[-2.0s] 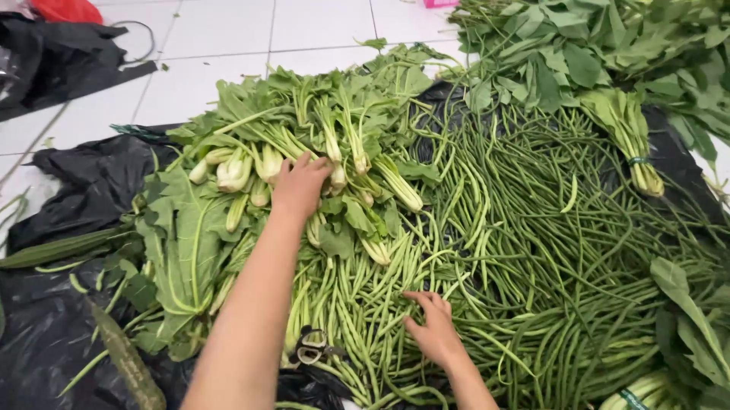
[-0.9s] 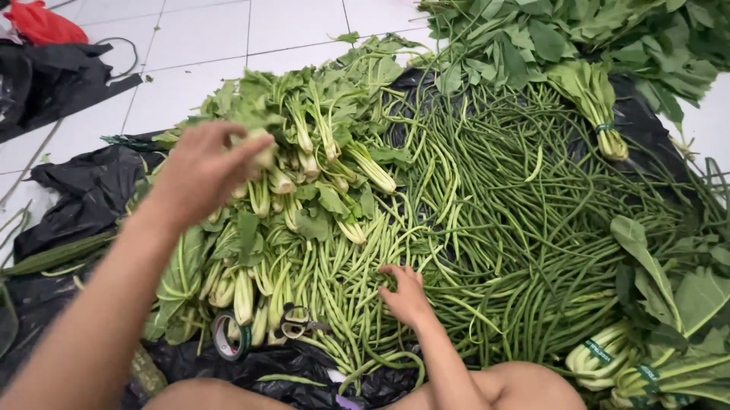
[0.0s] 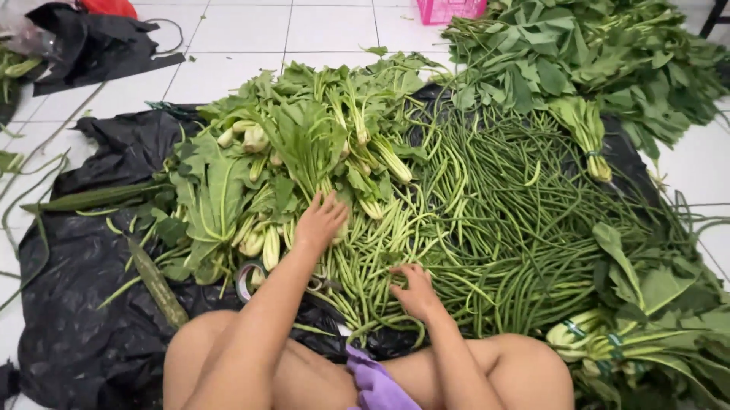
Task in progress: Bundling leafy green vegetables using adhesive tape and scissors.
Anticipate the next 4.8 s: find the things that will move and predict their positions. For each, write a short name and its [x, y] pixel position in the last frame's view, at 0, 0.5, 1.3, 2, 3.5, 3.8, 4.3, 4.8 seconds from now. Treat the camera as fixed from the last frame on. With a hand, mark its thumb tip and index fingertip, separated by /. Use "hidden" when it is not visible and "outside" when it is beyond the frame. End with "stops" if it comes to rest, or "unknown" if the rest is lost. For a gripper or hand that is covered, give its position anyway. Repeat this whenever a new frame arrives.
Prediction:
bunch of leafy greens with pale stalks: [313, 171] [326, 158] [395, 287] [407, 290] [385, 298] [386, 306] stops
left hand: [332, 238]/[342, 213] [368, 186]/[342, 151] [406, 215]/[388, 219] [391, 302]/[396, 307] [338, 317]/[335, 314] [336, 303]/[333, 306] [291, 249]/[277, 249] [278, 280]/[268, 284]
right hand: [392, 287]/[392, 272] [406, 287]/[404, 276] [424, 257]/[396, 266] [397, 279]/[411, 267] [382, 282]/[377, 269] [389, 282]/[386, 272] [391, 287]/[388, 270] [397, 283]/[392, 271]

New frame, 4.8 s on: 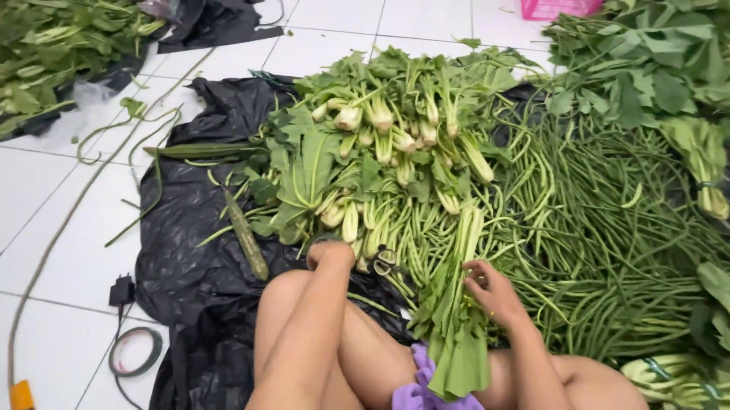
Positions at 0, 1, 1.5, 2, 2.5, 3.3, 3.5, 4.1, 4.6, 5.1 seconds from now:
roll of green printed tape: [325, 244] [462, 272] [459, 274] [467, 279] [440, 271] [417, 268] [436, 273] [439, 268] [449, 277] [465, 279]
left hand: [343, 256]/[331, 258] [447, 243]/[449, 263] [464, 253]/[461, 267] [455, 276]/[462, 271] [428, 248]/[427, 259] [419, 244]/[414, 250] [435, 261]/[435, 262] [450, 258]/[441, 259] [449, 253]/[454, 265] [464, 274]/[462, 293]
right hand: [466, 283]/[461, 269] [494, 272]/[479, 289] [470, 267]/[469, 284] [499, 250]/[478, 265] [454, 282]/[464, 271] [449, 287]/[447, 269] [459, 260]/[449, 256] [457, 263]/[443, 268] [458, 262]/[450, 271] [471, 258]/[469, 277]

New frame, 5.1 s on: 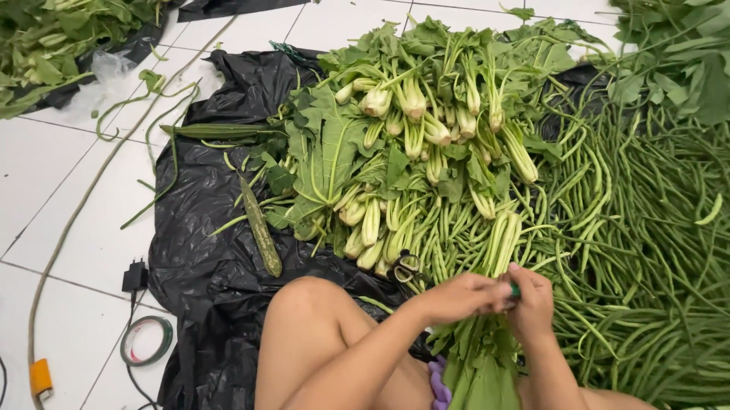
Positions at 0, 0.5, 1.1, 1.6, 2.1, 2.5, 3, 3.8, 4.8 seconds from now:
roll of green printed tape: [505, 294] [511, 289] [496, 298] [494, 303] [511, 339] [482, 309] [472, 310] [485, 303] [480, 288]
left hand: [506, 290]/[501, 311] [497, 281]/[501, 292] [504, 293]/[508, 301] [480, 288]/[491, 287] [487, 332]/[518, 316] [443, 298]/[474, 283] [472, 301]/[473, 300] [451, 291]/[469, 287] [459, 272]/[468, 283]
right hand: [513, 268]/[509, 290] [528, 261]/[522, 286] [518, 267]/[511, 288] [529, 284]/[512, 289] [572, 310]/[524, 328] [532, 316]/[498, 315] [516, 308]/[487, 304] [527, 296]/[515, 311] [522, 283]/[504, 306]

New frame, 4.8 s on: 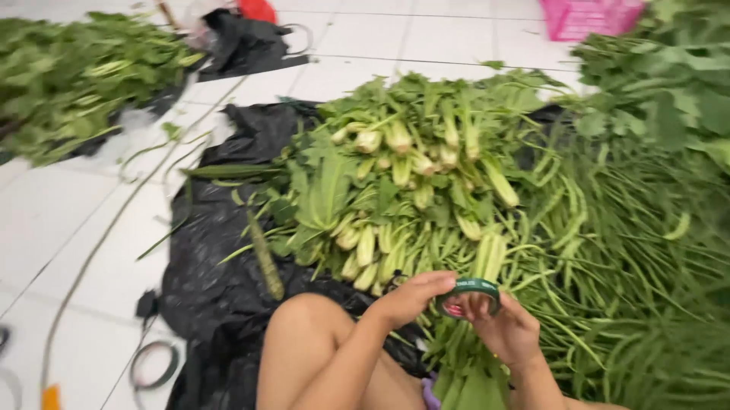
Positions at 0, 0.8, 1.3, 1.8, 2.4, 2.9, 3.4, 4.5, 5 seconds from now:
roll of green printed tape: [468, 298] [266, 249] [535, 309] [489, 322] [480, 311] [488, 311] [488, 314] [493, 319] [492, 323]
left hand: [448, 283]/[457, 293] [263, 245]/[267, 246] [546, 319]/[526, 310] [511, 301]/[486, 305] [474, 295]/[474, 302] [470, 290]/[474, 302] [474, 292]/[479, 312] [476, 297]/[471, 320] [473, 307]/[468, 323]
right hand: [506, 294]/[490, 315] [438, 287]/[429, 277] [576, 295]/[551, 332] [514, 302]/[485, 314] [495, 312]/[478, 300] [515, 313]/[499, 316] [518, 306]/[506, 319] [528, 316]/[516, 328] [521, 312]/[517, 334]

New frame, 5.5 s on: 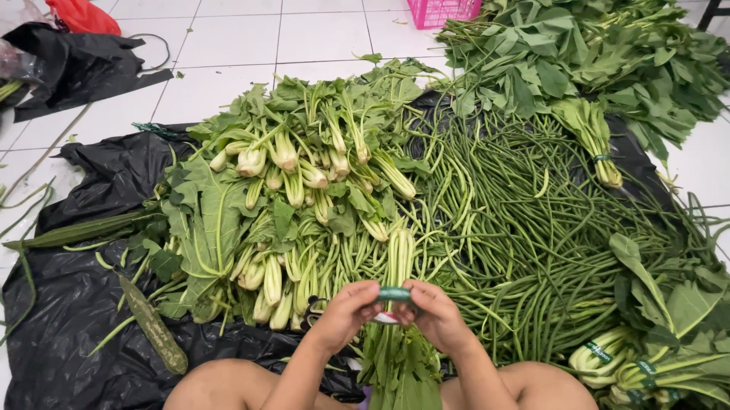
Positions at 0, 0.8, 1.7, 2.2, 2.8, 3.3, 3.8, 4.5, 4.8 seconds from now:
roll of green printed tape: [392, 304] [392, 309] [394, 310] [398, 312] [402, 316] [394, 299] [397, 296] stops
left hand: [378, 289]/[380, 301] [375, 288]/[381, 302] [374, 292]/[387, 296] [380, 301]/[394, 306] [382, 316]/[406, 322] [375, 301]/[396, 308] [380, 295]/[402, 306] [379, 304]/[407, 302] [379, 306]/[406, 297]
right hand: [410, 292]/[398, 300] [415, 307]/[402, 308] [417, 307]/[395, 307] [418, 295]/[423, 317] [418, 292]/[423, 314] [412, 281]/[404, 290] [417, 271]/[402, 283] stops

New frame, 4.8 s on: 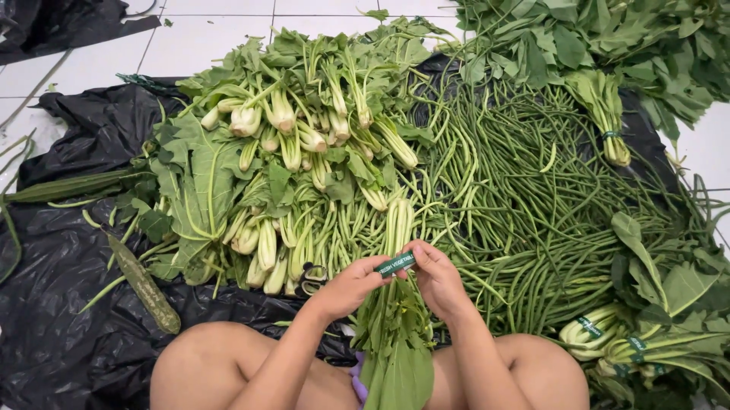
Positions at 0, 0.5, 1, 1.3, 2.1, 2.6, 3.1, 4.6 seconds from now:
roll of green printed tape: [395, 268] [397, 266] [396, 266] [396, 267] [397, 268] [391, 257] [381, 249] [374, 253]
left hand: [377, 279]/[405, 271] [383, 272]/[410, 268] [383, 279]/[415, 270] [381, 275]/[407, 275] [374, 279]/[406, 279] [401, 279]/[401, 255] [395, 279]/[394, 250] [396, 282]/[390, 252]
right hand: [417, 243]/[402, 254] [418, 242]/[403, 250] [418, 243]/[404, 249] [415, 244]/[401, 251] [416, 244]/[402, 252] [416, 246]/[411, 243] [398, 265]/[397, 256] [398, 271]/[394, 257]

